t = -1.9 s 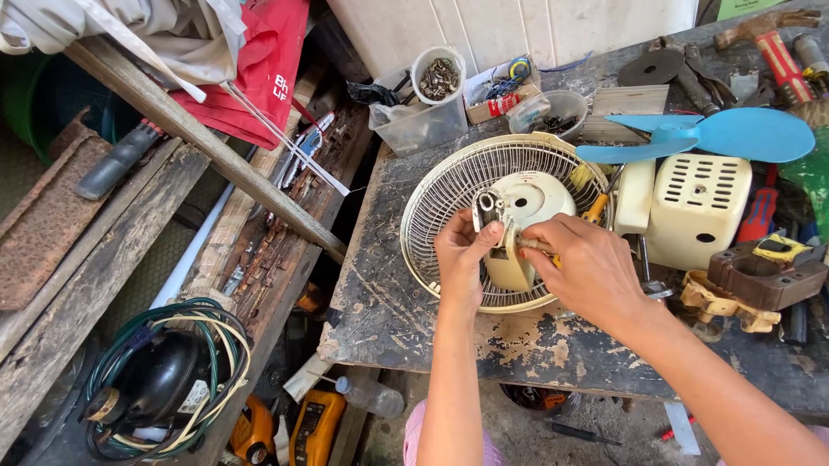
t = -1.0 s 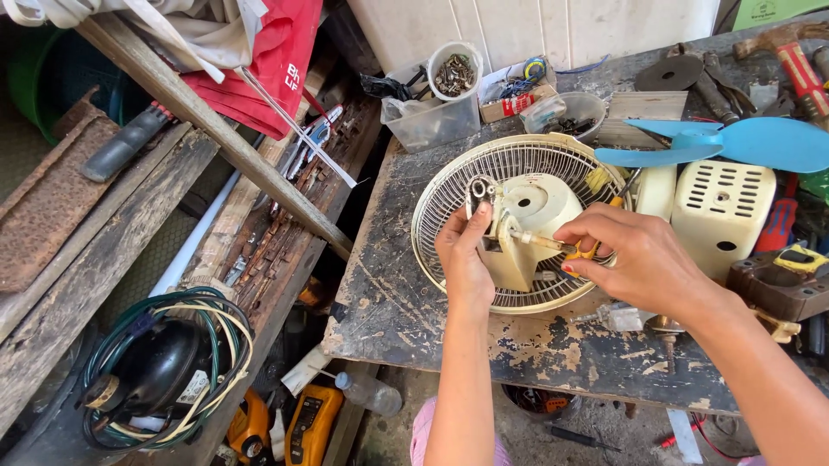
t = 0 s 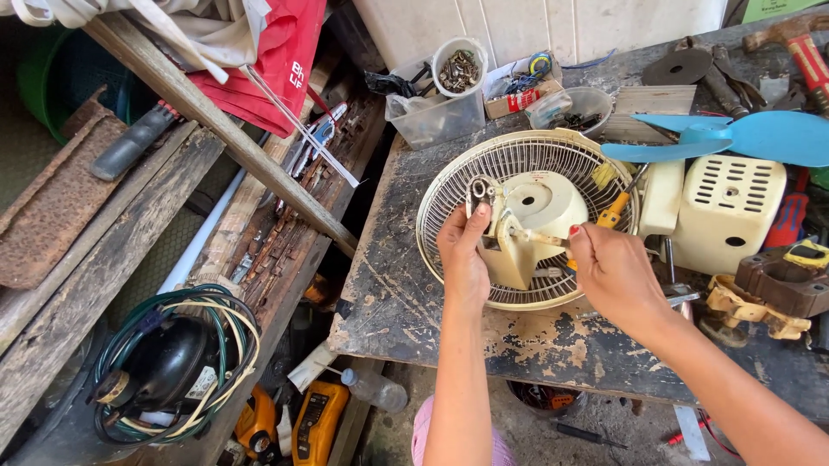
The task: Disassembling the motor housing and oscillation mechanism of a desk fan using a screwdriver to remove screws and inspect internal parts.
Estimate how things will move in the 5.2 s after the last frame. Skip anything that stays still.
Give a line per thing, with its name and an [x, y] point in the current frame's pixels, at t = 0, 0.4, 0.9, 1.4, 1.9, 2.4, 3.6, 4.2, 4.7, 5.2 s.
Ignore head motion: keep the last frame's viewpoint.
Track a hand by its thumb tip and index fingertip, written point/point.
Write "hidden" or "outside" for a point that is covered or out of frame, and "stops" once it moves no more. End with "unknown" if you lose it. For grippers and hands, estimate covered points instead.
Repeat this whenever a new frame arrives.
cream plastic fan motor housing: [540, 212] [535, 206] [536, 207] [531, 206] stops
small cream plastic hinge joint: [483, 202] [480, 202] [480, 206] [465, 204] [459, 201] [458, 200] [468, 205] [454, 203] stops
thin beige-handled brush tool: [549, 239] [541, 236] [523, 244] [521, 245] [508, 233] [509, 231] [514, 241] [513, 244] [533, 230] [528, 237]
left hand: [488, 201]/[490, 206] [513, 233]/[477, 207] [501, 238]/[473, 216] [489, 230]/[466, 214] [483, 235]/[461, 216] [484, 233]/[461, 216] [481, 235]/[463, 222] [472, 231]/[460, 214] [465, 230]/[450, 214] [465, 232]/[449, 215]
right hand: [577, 230]/[578, 269] [571, 224]/[562, 258] [542, 248]/[556, 275] [545, 244]/[544, 240] [523, 251]/[533, 237] [521, 247]/[528, 234] [531, 250]/[522, 247] [540, 255]/[541, 262] [563, 236]/[557, 242] [556, 245]/[552, 248]

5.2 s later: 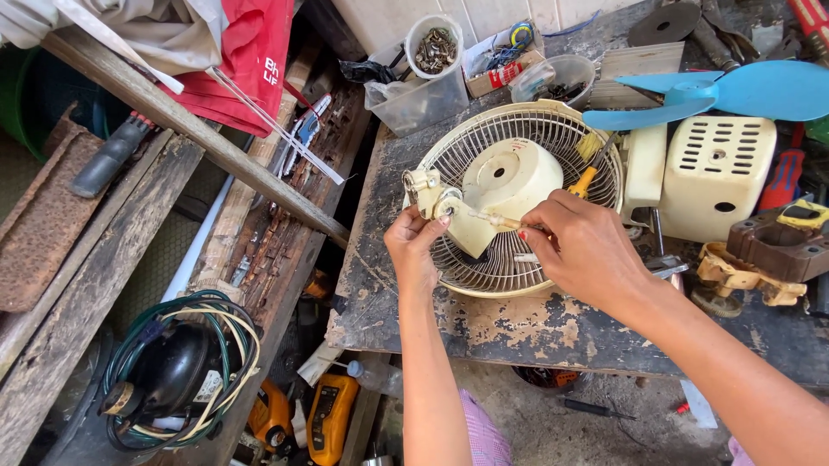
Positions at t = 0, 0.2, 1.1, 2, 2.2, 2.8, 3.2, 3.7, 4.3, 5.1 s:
cream plastic fan motor housing: [510, 183] [510, 182] [514, 184] [511, 186] [506, 177] [489, 178] [486, 182] [484, 184] [488, 184] [498, 189]
small cream plastic hinge joint: [427, 192] [425, 191] [435, 192] [449, 194] [455, 189] [471, 207] [468, 210] [462, 209] [465, 210] [438, 197]
thin beige-handled brush tool: [505, 221] [500, 228] [483, 226] [511, 221] [546, 191] [524, 152] [522, 166] [521, 169] [516, 173] [518, 183]
left hand: [447, 220]/[429, 204] [441, 218]/[427, 200] [451, 217]/[436, 200] [465, 218]/[447, 201] [472, 219]/[454, 196] [481, 227]/[459, 204] [489, 229]/[449, 195] [495, 221]/[451, 187] [489, 217]/[450, 190] [441, 207]/[428, 186]
right hand: [534, 228]/[531, 231] [525, 233]/[521, 235] [504, 234]/[501, 255] [535, 223]/[529, 222] [572, 200]/[565, 186] [556, 147]/[551, 124] [550, 155]/[547, 132] [555, 158]/[552, 132] [547, 160]/[541, 134] [548, 170]/[540, 156]

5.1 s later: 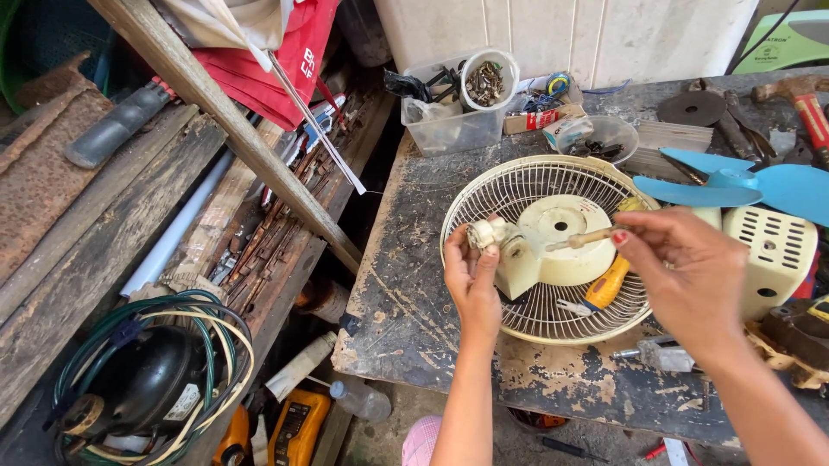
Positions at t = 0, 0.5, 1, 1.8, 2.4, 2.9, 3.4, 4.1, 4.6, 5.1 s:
cream plastic fan motor housing: [560, 239] [555, 243] [555, 251] [559, 258] [557, 250] [576, 248] [561, 245] [556, 269] [551, 267] [571, 220]
small cream plastic hinge joint: [490, 236] [481, 244] [465, 248] [460, 250] [454, 258] [438, 267] [428, 273] [460, 269] [440, 269] [444, 255]
thin beige-handled brush tool: [587, 238] [535, 252] [536, 252] [555, 247] [591, 231] [532, 271] [529, 274] [618, 233] [655, 259] hidden
left hand: [495, 247]/[478, 221] [486, 265]/[465, 234] [452, 247]/[448, 232] [483, 247]/[454, 226] [474, 250]/[459, 240] [452, 263]/[441, 252] [443, 281]/[433, 252] [482, 271]/[464, 234] [455, 266]/[438, 241] [459, 270]/[431, 222]
right hand: [623, 232]/[618, 216] [564, 260]/[564, 246] [562, 264]/[562, 252] [585, 255]/[579, 249] [638, 237]/[635, 226] [575, 287]/[567, 269] [571, 282]/[564, 272] [651, 222]/[635, 214] [651, 220]/[640, 216] [591, 255]/[617, 213]

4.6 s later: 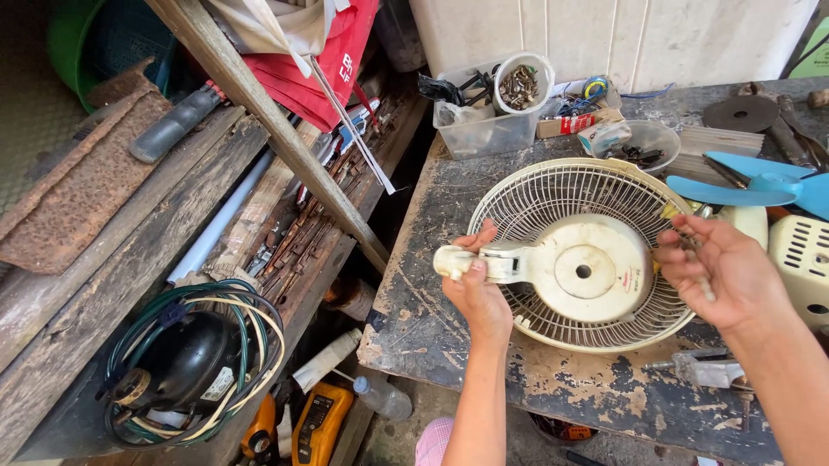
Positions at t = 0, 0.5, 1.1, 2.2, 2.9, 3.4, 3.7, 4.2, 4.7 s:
cream plastic fan motor housing: [586, 267] [609, 220] [633, 210] [644, 211] [651, 208] [685, 194] [679, 196] [677, 197] [667, 202]
small cream plastic hinge joint: [471, 264] [477, 249] [502, 247] [515, 243] [534, 249] [496, 241] stops
left hand: [487, 261]/[471, 236] [492, 264]/[465, 217] [515, 262]/[490, 224] [528, 251]/[505, 221] [527, 253]/[535, 241] [464, 240]/[500, 228] [462, 240]/[501, 228] [456, 242]/[502, 223] [452, 243]/[498, 224]
right hand: [695, 224]/[682, 220] [627, 257]/[657, 216] [652, 252]/[681, 203] [656, 252]/[701, 204] [653, 243]/[717, 208] [703, 226]/[728, 208] [697, 227]/[720, 206] [697, 228]/[717, 208] [690, 230]/[711, 210]

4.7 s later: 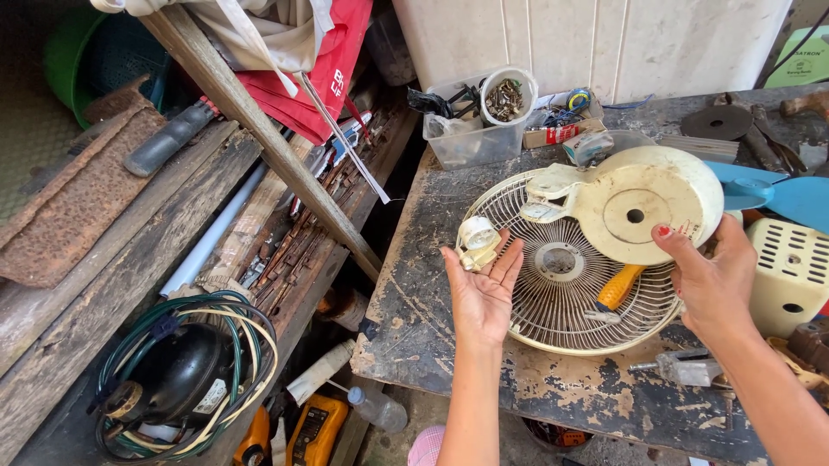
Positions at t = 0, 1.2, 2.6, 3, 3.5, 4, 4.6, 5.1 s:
cream plastic fan motor housing: [641, 206] [599, 252] stops
small cream plastic hinge joint: [478, 243] [509, 233] [557, 246] [556, 246] [566, 246] [555, 256] [561, 256] [553, 255]
thin beige-handled brush tool: hidden [673, 248] [616, 247] [629, 246] [627, 241] [613, 245] [612, 243] [605, 244]
left hand: [440, 249]/[484, 230] [499, 243]/[531, 236] [578, 281]/[548, 235] [579, 282]/[552, 231] [567, 275]/[554, 235] [548, 264]/[546, 239] [552, 263]/[548, 234] [551, 262]/[542, 231]
right hand: [665, 233]/[685, 213] [681, 234]/[667, 223] [629, 258]/[624, 236] [629, 254]/[626, 235] [640, 250]/[635, 235] [625, 261]/[621, 241] [636, 252]/[631, 236] [631, 251]/[627, 230]

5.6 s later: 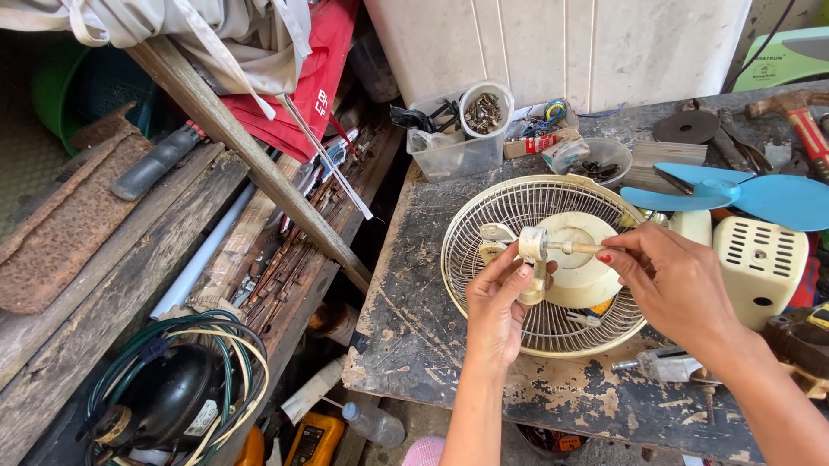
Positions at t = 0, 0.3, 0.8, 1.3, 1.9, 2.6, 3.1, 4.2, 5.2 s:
left hand: [531, 270]/[522, 239] [527, 269]/[519, 240] [533, 272]/[523, 240] [534, 272]/[524, 241] [537, 275]/[519, 235] [552, 280]/[526, 237] [548, 277]/[526, 235] [548, 277]/[526, 236] [539, 273]/[525, 241]
right hand: [609, 256]/[612, 248] [608, 250]/[602, 247] [609, 249]/[612, 269] [608, 248]/[615, 273] [607, 269]/[609, 246] [614, 249]/[616, 265] [611, 246]/[609, 272] [608, 269]/[607, 253] [607, 257]/[609, 253]

